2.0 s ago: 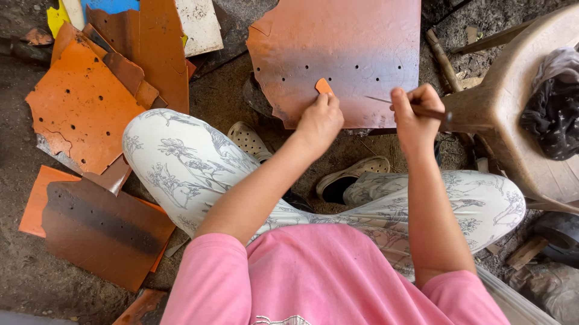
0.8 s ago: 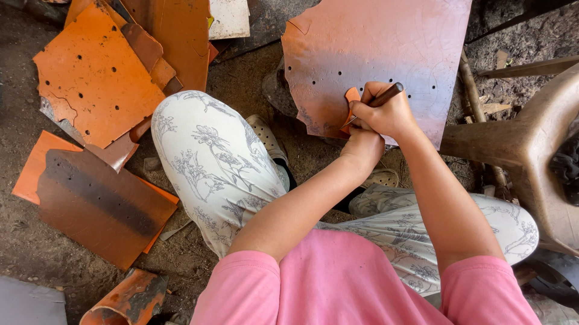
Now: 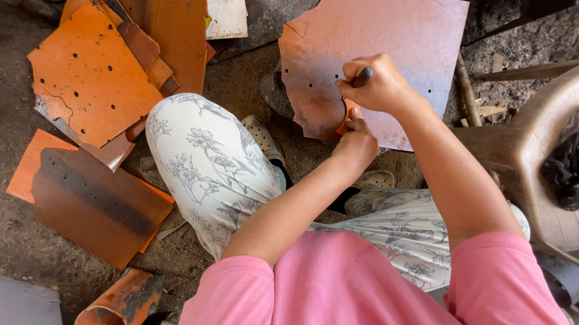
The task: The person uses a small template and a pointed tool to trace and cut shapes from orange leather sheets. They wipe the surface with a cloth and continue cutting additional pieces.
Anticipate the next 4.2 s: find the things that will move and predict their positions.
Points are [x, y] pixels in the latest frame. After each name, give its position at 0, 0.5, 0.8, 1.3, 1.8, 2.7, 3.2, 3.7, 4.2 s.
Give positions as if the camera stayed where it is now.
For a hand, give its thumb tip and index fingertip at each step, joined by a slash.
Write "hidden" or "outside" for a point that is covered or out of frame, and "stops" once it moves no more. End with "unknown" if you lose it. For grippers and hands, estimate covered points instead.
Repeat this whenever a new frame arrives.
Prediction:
small curved orange template: [347, 113] [382, 67] [380, 70] [383, 70] [382, 67] [384, 65] [383, 64] [382, 65] [378, 65]
awl with dark wooden handle: [360, 79] [432, 45] [428, 60] [429, 67] [436, 27] [438, 23] [448, 41] [440, 56] [427, 59]
left hand: [356, 135]/[359, 117] [389, 99]/[388, 84] [392, 103]/[390, 93] [394, 102]/[394, 87] [387, 99]/[389, 84] [389, 96]/[392, 87] [387, 96]/[389, 88] [388, 98]/[391, 84] [388, 102]/[390, 88]
right hand: [342, 85]/[360, 84] [411, 30]/[412, 35] [416, 46]/[411, 52] [418, 51]/[413, 55] [419, 11]/[409, 39] [420, 7]/[413, 32] [430, 20]/[423, 42] [424, 34]/[421, 54] [405, 40]/[417, 57]

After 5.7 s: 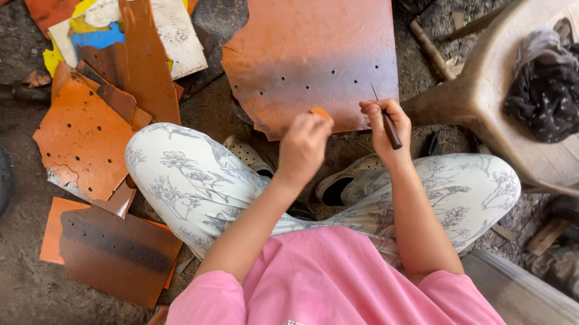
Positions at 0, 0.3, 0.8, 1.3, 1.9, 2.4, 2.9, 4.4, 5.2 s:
small curved orange template: [320, 115] [341, 114] [332, 114] [327, 109] [326, 106] [323, 106] [320, 97] [312, 96] [317, 94]
awl with dark wooden handle: [387, 123] [374, 126] [357, 127] [346, 124] [343, 122] [340, 122] [386, 101] [331, 68] [342, 91]
left hand: [327, 132]/[328, 123] [339, 99]/[340, 85] [282, 108]/[276, 91] [267, 113]/[240, 84] [257, 110]/[232, 81] [256, 109]/[231, 80] [319, 123]/[325, 108] stops
right hand: [370, 104]/[368, 108] [349, 119]/[361, 118] [338, 125]/[353, 122] [330, 127]/[340, 113] [327, 126]/[339, 116] [325, 126]/[336, 117] [375, 83]/[368, 83] [309, 73]/[321, 82] [327, 92]/[332, 85]

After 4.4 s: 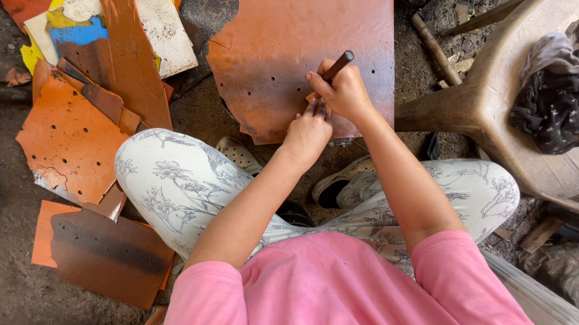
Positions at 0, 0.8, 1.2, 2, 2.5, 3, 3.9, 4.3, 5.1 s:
awl with dark wooden handle: [333, 70] [344, 95] [342, 98] [346, 66] [339, 68] [334, 70] [358, 80] [359, 83] [351, 136]
right hand: [309, 76]/[322, 86] [329, 96]/[334, 89] [327, 94]/[331, 92] [325, 76]/[327, 73] [316, 77]/[324, 79] [313, 81]/[322, 80] [332, 80]/[340, 85] [336, 83]/[341, 85] [339, 119]/[340, 122]

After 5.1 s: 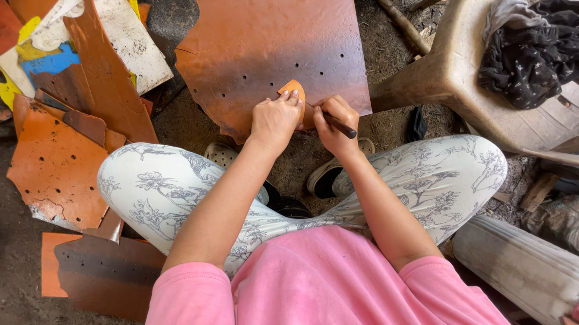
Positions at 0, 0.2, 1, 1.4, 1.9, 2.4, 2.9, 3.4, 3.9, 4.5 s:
small curved orange template: [295, 95] [295, 97] [299, 118] [299, 115] [298, 109] [297, 103] stops
awl with dark wooden handle: [333, 122] [335, 117] [330, 166] [314, 141] [312, 142] [322, 142] [306, 157] stops
left hand: [296, 126]/[298, 101] [297, 106]/[296, 95] [289, 103]/[292, 103] [294, 98]/[295, 100] [291, 100]/[298, 93] [274, 89]/[275, 78] [288, 105]/[293, 87] [288, 103]/[289, 88] stops
right hand: [318, 107]/[320, 109] [319, 105]/[321, 107] [310, 150]/[315, 150] [301, 130]/[311, 128] [299, 130]/[308, 128] [311, 128]/[318, 127] [302, 145]/[304, 143] [309, 147]/[305, 144] stops

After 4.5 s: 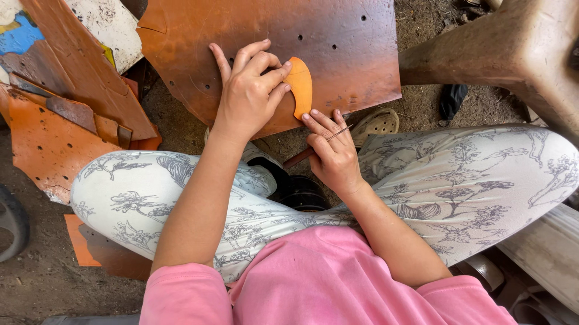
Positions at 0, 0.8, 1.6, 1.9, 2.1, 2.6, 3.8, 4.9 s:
small curved orange template: [301, 87] [301, 87] [307, 89] [311, 87] [313, 87] [314, 88] [303, 88] [313, 94]
awl with dark wooden handle: [313, 149] [311, 149] [311, 149] [376, 144] [364, 144] [341, 147] [324, 170] [386, 147]
left hand: [289, 87]/[291, 70] [295, 98]/[290, 68] [303, 103]/[298, 82] [305, 101]/[299, 83] [304, 99]/[301, 81] [301, 95]/[304, 80] [299, 102]/[293, 70] [303, 97]/[301, 77]
right hand: [318, 143]/[312, 143] [316, 144]/[312, 143] [309, 144]/[312, 143] [345, 133]/[334, 131] [340, 132]/[341, 129] [319, 130]/[327, 134] [309, 151]/[309, 150] [358, 127]/[352, 135]

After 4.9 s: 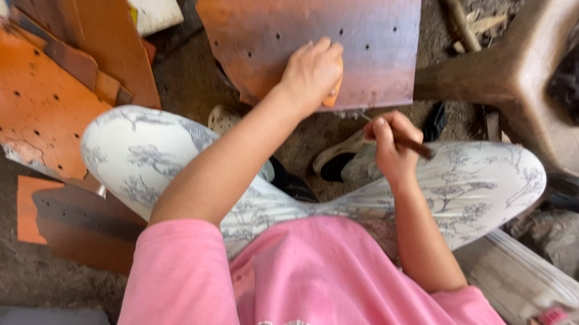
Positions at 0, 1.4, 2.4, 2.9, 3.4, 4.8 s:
small curved orange template: [335, 88] [337, 90] [340, 74] [338, 73] [335, 87] [344, 77]
awl with dark wooden handle: [400, 139] [363, 84] [396, 73] [368, 73] [355, 69] [344, 39]
left hand: [326, 88]/[328, 69] [331, 72]/[332, 72] [329, 101]/[334, 68] [328, 104]/[332, 64] [331, 106]/[339, 52] [377, 90]/[370, 77]
right hand: [377, 118]/[371, 125] [338, 82]/[349, 87] [369, 68]/[379, 75] [342, 74]/[355, 81] [328, 71]/[348, 72] [324, 65]/[337, 59]

